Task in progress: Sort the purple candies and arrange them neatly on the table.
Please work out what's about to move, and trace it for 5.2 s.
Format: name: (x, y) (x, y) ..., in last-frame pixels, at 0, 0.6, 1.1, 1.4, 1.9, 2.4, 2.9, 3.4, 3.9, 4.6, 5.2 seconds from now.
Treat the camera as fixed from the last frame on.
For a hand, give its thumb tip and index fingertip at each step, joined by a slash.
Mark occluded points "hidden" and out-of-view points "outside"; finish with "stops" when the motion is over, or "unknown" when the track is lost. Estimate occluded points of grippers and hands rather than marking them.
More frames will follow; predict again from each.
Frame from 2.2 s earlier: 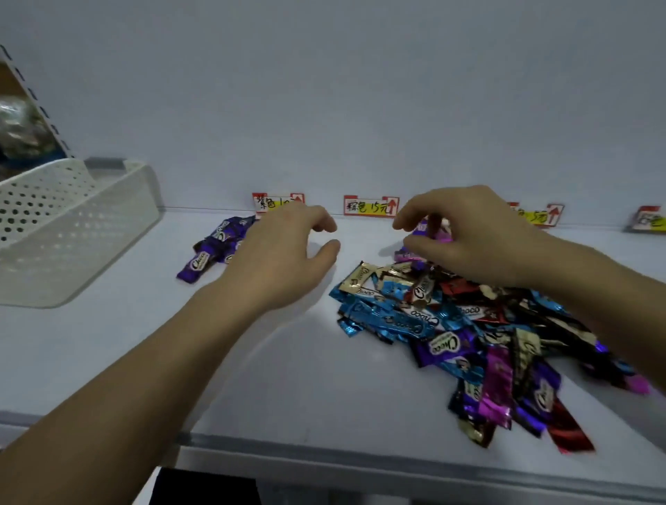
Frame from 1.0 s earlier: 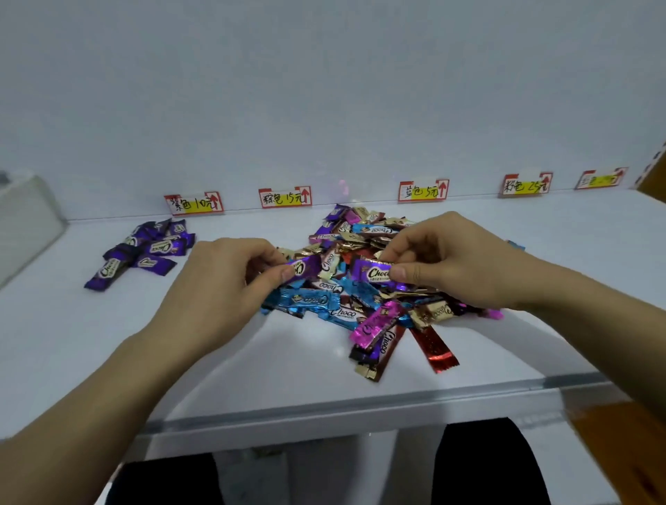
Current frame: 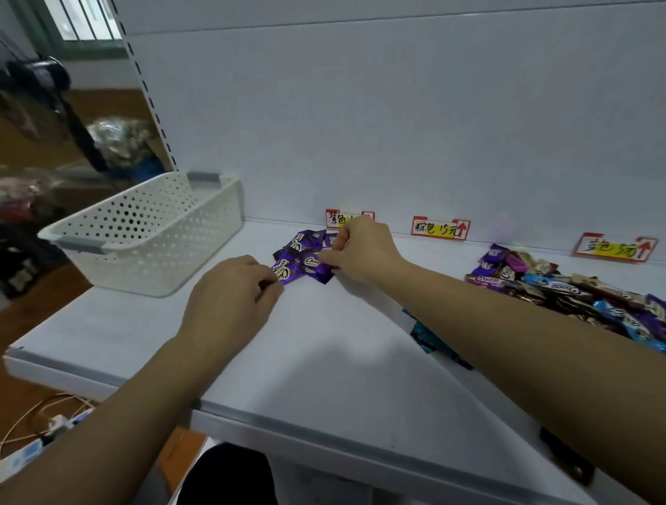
purple Choco candy: hidden (496, 269) (487, 262) (489, 269) (390, 264) (265, 266) (261, 270) stops
purple Choco candy: (495, 254) (495, 254) (500, 252) (516, 254) (451, 252) (316, 249) hidden hidden hidden hidden hidden
gold Choco candy: hidden hidden hidden hidden (430, 295) (430, 295) (430, 295) (438, 292) (479, 311) (434, 258) (432, 252)
gold Choco candy: hidden hidden hidden hidden hidden hidden hidden hidden (512, 316) (510, 278) (497, 293)
left hand: (278, 285)/(275, 287) (452, 265)/(449, 244) (496, 266)/(469, 266) (490, 271)/(477, 265) (378, 264)/(381, 258) (254, 267)/(258, 268) (317, 255)/(313, 254) (454, 293)/(430, 281) (482, 312)/(471, 302) (421, 260)/(426, 255) (423, 250)/(422, 249)
right hand: (321, 255)/(337, 257) (554, 250)/(533, 246) (519, 254)/(487, 242) (520, 258)/(521, 248) (465, 252)/(455, 243) (327, 254)/(329, 253) (361, 248)/(359, 243) (470, 285)/(453, 282) (511, 315)/(512, 312) (508, 281)/(508, 278) (492, 286)/(487, 284)

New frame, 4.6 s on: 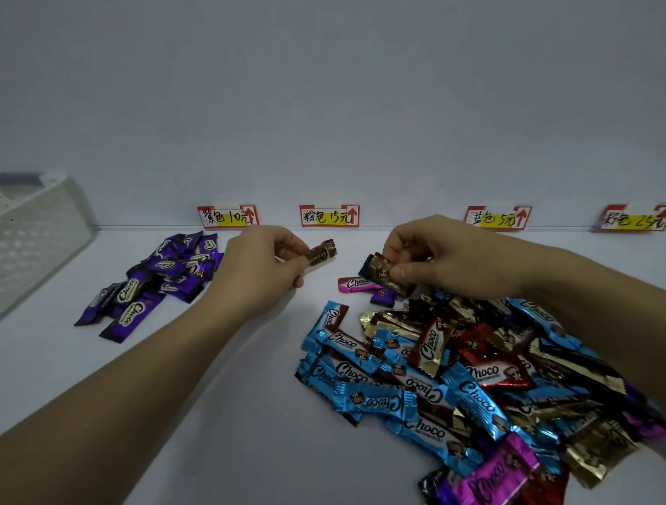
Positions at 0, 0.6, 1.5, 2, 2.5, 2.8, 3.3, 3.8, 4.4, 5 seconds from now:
gold Choco candy: (319, 253) (316, 247) (312, 241) (314, 244) (316, 247) (316, 247) (316, 247) hidden hidden hidden
gold Choco candy: (385, 273) (377, 289) (335, 237) (343, 239) (351, 242) (351, 242) (351, 242) (351, 242) hidden hidden
brown and gold Choco candy: hidden hidden hidden hidden (426, 328) (380, 279) (305, 242) (319, 243) hidden hidden
gold Choco candy: hidden hidden hidden hidden (464, 311) (464, 253) (339, 223) (340, 232) hidden hidden
left hand: (304, 259)/(308, 252) (306, 246)/(304, 245) (315, 237)/(306, 248) (380, 270)/(383, 264) (443, 339)/(429, 321) (391, 294)/(371, 278) (293, 233)/(294, 232) (310, 237)/(305, 231) (389, 255)/(384, 233) (395, 258)/(382, 251)
right hand: (388, 274)/(386, 271) (374, 281)/(371, 278) (345, 233)/(349, 228) (431, 250)/(419, 251) (466, 316)/(450, 293) (456, 253)/(455, 241) (358, 224)/(358, 228) (370, 220)/(377, 216) (468, 251)/(449, 247) (470, 252)/(466, 250)

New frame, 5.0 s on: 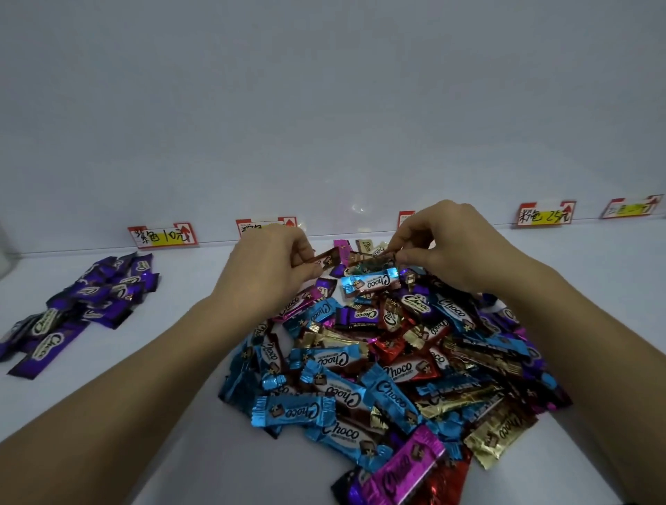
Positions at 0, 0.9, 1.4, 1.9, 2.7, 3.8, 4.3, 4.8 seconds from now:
brown and gold Choco candy: (324, 260) (252, 257) (252, 258) (252, 258) hidden hidden hidden hidden
gold Choco candy: (375, 262) (267, 244) (287, 244) hidden hidden hidden hidden hidden
brown and gold Choco candy: hidden hidden (365, 250) (375, 252) (317, 254) hidden (268, 258) hidden
gold Choco candy: hidden hidden (369, 265) (390, 268) (375, 237) (288, 248) hidden hidden
brown and gold Choco candy: hidden hidden hidden hidden hidden (329, 333) (344, 338) (327, 322)
left hand: (326, 266)/(313, 261) (245, 247)/(238, 257) (297, 272)/(298, 267) (373, 237)/(364, 241) (315, 256)/(308, 259) (278, 264)/(274, 254) (336, 342)/(339, 329) (306, 322)/(319, 312)
right hand: (394, 256)/(391, 254) (286, 237)/(298, 248) (376, 243)/(370, 244) (403, 268)/(408, 264) (390, 238)/(385, 232) (343, 238)/(342, 237) (402, 307)/(370, 302) (393, 306)/(386, 297)

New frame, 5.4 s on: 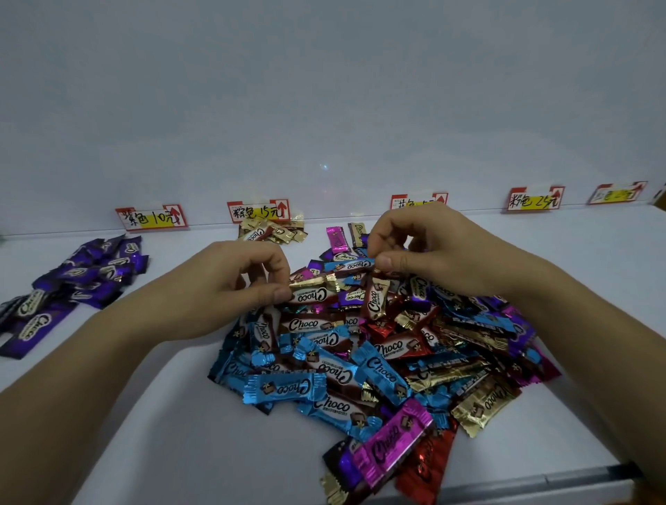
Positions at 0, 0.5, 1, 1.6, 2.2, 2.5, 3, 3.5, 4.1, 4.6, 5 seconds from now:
brown and gold Choco candy: (310, 295) (245, 242) (243, 236) (244, 234) (247, 230) hidden hidden hidden hidden hidden hidden
brown and gold Choco candy: (375, 264) (322, 229) (273, 225) (273, 226) (273, 226) hidden hidden hidden hidden hidden hidden
gold Choco candy: (315, 282) (314, 298) (314, 298) (311, 296) (299, 277) (245, 247) (252, 249) hidden hidden hidden hidden
brown and gold Choco candy: (377, 298) (377, 298) (377, 298) (377, 298) (337, 253) (284, 222) (251, 224) hidden hidden hidden hidden
left hand: (291, 290)/(284, 291) (230, 243)/(227, 248) (226, 237)/(219, 247) (305, 275)/(295, 275) (281, 276)/(279, 279) (228, 243)/(230, 244) (236, 242)/(224, 251) (277, 256)/(269, 254) (275, 282)/(292, 276) (330, 270)/(320, 245) (335, 285)/(333, 268)
right hand: (376, 259)/(371, 256) (343, 210)/(336, 215) (292, 227)/(300, 236) (369, 255)/(348, 252) (354, 257)/(356, 252) (291, 212)/(304, 225) (265, 214)/(278, 225) (339, 246)/(342, 245) (344, 288)/(332, 275) (347, 247)/(340, 246) (353, 280)/(357, 269)

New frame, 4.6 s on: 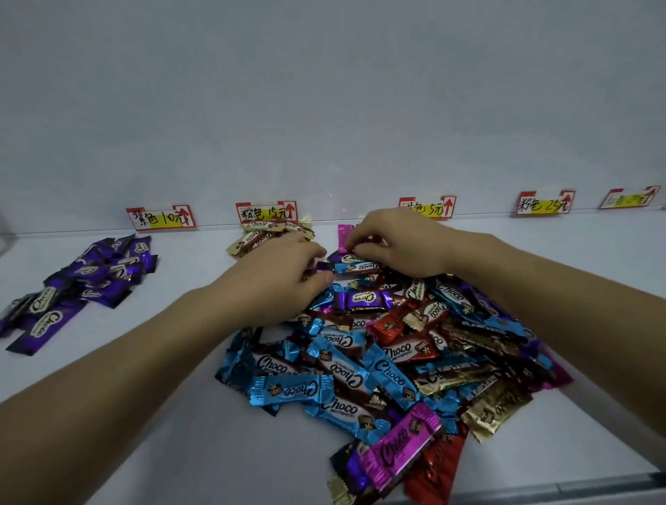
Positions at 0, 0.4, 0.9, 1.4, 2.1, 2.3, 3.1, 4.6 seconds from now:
purple Choco candy: hidden (340, 278) (305, 255) (103, 274) (42, 298) hidden hidden hidden
purple Choco candy: hidden (364, 277) (348, 274) (206, 235) (103, 265) hidden hidden hidden
purple Choco candy: (364, 300) (364, 300) (364, 300) (364, 300) (364, 300) (364, 300) (368, 313) (42, 284)
purple Choco candy: hidden hidden hidden hidden hidden hidden (413, 267) (105, 245)
left hand: (338, 272)/(328, 247) (342, 287)/(341, 270) (303, 237)/(303, 250) (75, 275)/(78, 281) (34, 288)/(18, 293) (114, 277)/(106, 271) (377, 332)/(373, 302) (28, 288)/(26, 291)
right hand: (355, 249)/(348, 248) (361, 282)/(364, 271) (351, 281)/(359, 269) (241, 236)/(235, 236) (129, 244)/(152, 247) (212, 255)/(217, 256) (416, 228)/(403, 232) (132, 246)/(138, 243)

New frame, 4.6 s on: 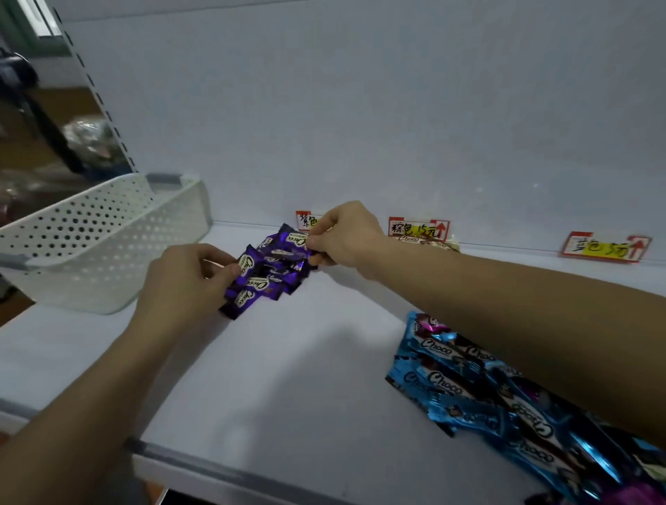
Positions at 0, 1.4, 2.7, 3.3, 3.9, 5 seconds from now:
purple Choco candy: hidden hidden (586, 273) (316, 262) (266, 273) hidden
purple Choco candy: hidden (617, 311) (649, 267) (387, 255) (301, 243) hidden
left hand: (237, 267)/(236, 269) (543, 288)/(547, 286) (566, 251)/(569, 258) (291, 263)/(305, 257) (265, 293)/(269, 280) (568, 298)/(585, 290)
right hand: (308, 245)/(313, 242) (624, 266)/(599, 273) (648, 264)/(645, 270) (402, 257)/(404, 255) (310, 242)/(312, 247) outside/(647, 302)

